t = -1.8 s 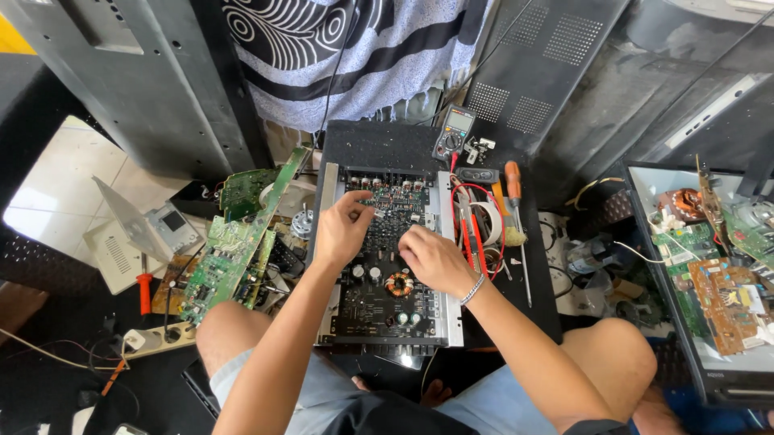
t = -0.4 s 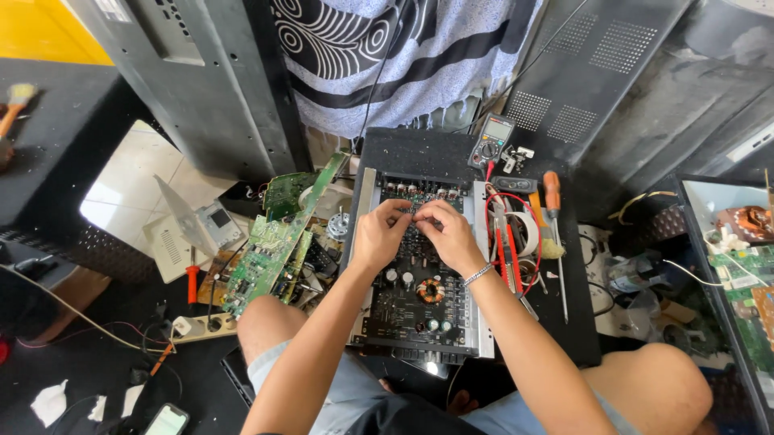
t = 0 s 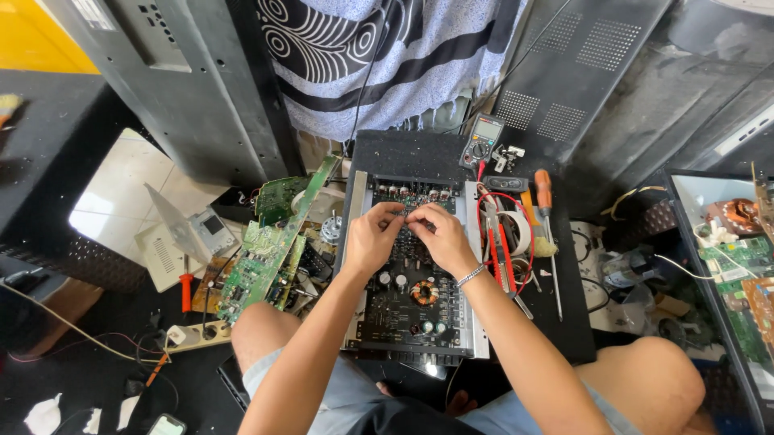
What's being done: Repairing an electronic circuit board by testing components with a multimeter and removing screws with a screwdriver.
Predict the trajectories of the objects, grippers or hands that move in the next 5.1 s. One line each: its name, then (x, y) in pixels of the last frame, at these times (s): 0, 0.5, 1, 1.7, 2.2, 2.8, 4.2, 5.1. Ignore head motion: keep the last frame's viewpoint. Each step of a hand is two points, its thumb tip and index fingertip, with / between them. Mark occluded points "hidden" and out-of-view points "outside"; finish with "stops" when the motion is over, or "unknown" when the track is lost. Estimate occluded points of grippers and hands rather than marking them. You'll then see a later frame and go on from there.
long orange-handled screwdriver: (549, 232) (549, 232) (549, 232) (549, 232) (549, 232) (560, 228) (613, 251) (587, 277)
small metal screw: (404, 219) (405, 217) (404, 219) (410, 222) hidden hidden (449, 242) (448, 248)
left hand: (398, 218)/(402, 207) (397, 216)/(401, 205) (398, 218)/(401, 207) (406, 229)/(405, 220) (404, 228)/(402, 224) (407, 226)/(409, 223) (437, 245)/(440, 238) (439, 250)/(444, 245)
right hand: (410, 223)/(408, 219) (411, 223)/(408, 218) (410, 223)/(407, 218) (411, 225)/(409, 220) (502, 202)/(500, 195) (564, 261)/(567, 259) (540, 241)/(533, 237) (513, 257)/(505, 252)

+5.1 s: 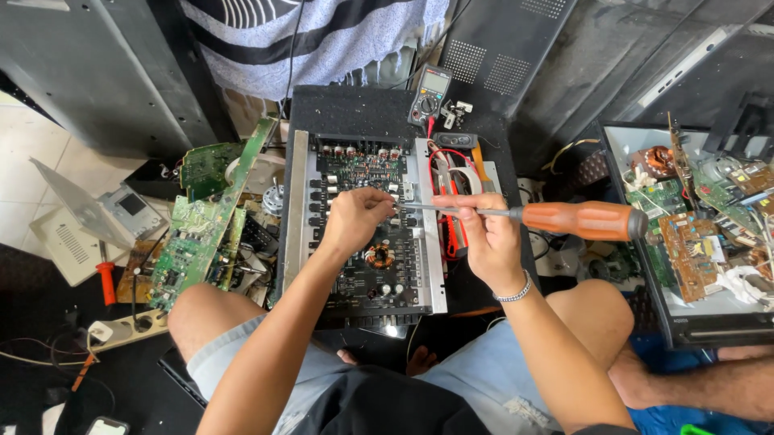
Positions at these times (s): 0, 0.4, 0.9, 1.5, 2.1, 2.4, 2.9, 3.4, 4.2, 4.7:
long orange-handled screwdriver: (538, 216) (525, 224) (517, 233) (503, 228) (491, 205) (481, 197) (472, 192) (465, 191) (468, 193) (462, 181)
left hand: (389, 208)/(394, 202) (390, 209)/(395, 204) (388, 208)/(394, 204) (413, 233)/(413, 234) (411, 241)/(410, 241) (407, 242)/(407, 241) (401, 247)/(400, 243) (410, 256)/(404, 241) stops
right hand: (464, 206)/(457, 202) (464, 212)/(456, 208) (454, 220)/(446, 219) (456, 230)/(447, 226) (452, 222)/(444, 220) (442, 221)/(435, 219) (430, 219)/(435, 219) (430, 225)/(434, 219) (436, 228)/(431, 225) (423, 221)/(431, 224)

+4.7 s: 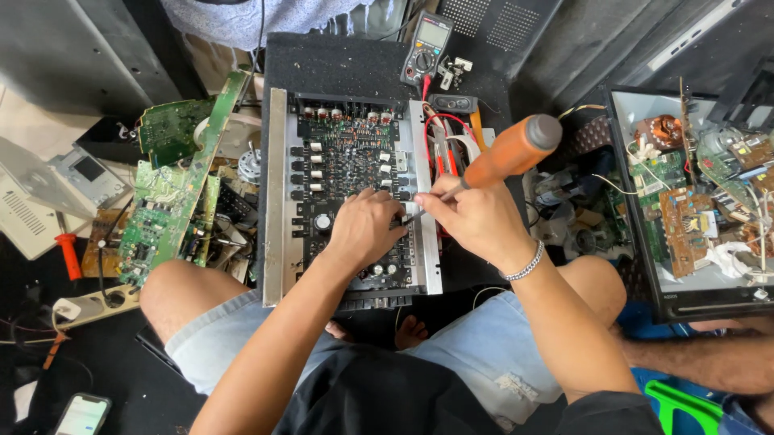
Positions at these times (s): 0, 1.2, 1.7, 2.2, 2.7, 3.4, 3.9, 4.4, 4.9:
long orange-handled screwdriver: (486, 169) (485, 175) (470, 156) (482, 174) (467, 180) (454, 142) (463, 147) (479, 161) (475, 169)
left hand: (402, 232)/(397, 217) (401, 231)/(398, 216) (400, 230)/(397, 217) (401, 231)/(397, 217) (401, 232)/(397, 218) (401, 230)/(397, 216) (415, 221)/(408, 214) (405, 230)/(404, 213) (407, 232)/(402, 214)
right hand: (422, 200)/(430, 203) (430, 206)/(430, 209) (413, 193)/(438, 201) (433, 210)/(423, 213) (420, 209)/(420, 209) (417, 195)/(419, 200) (419, 197)/(420, 182) (500, 146)/(487, 115) (467, 161)/(490, 131)

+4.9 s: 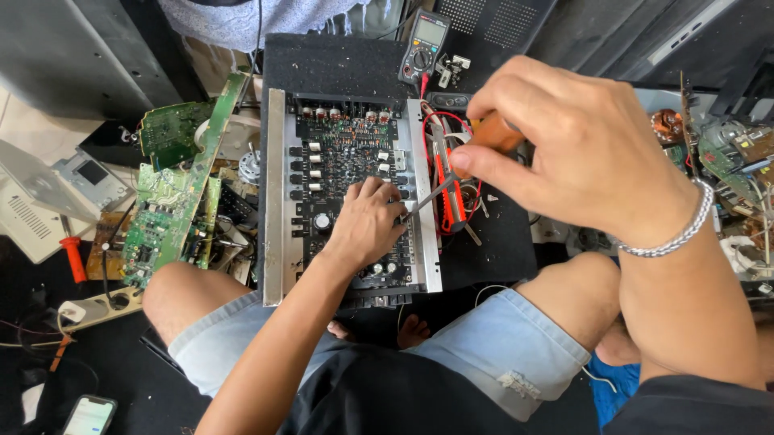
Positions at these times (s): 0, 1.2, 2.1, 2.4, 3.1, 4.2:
long orange-handled screwdriver: (468, 161) (469, 170) (470, 167) (468, 168) (461, 163) (507, 174)
right hand: (460, 153)/(483, 122) (460, 148)/(497, 120) (460, 137)/(495, 110) (460, 139)/(502, 113) (453, 136)/(492, 111) (450, 188)/(437, 190)

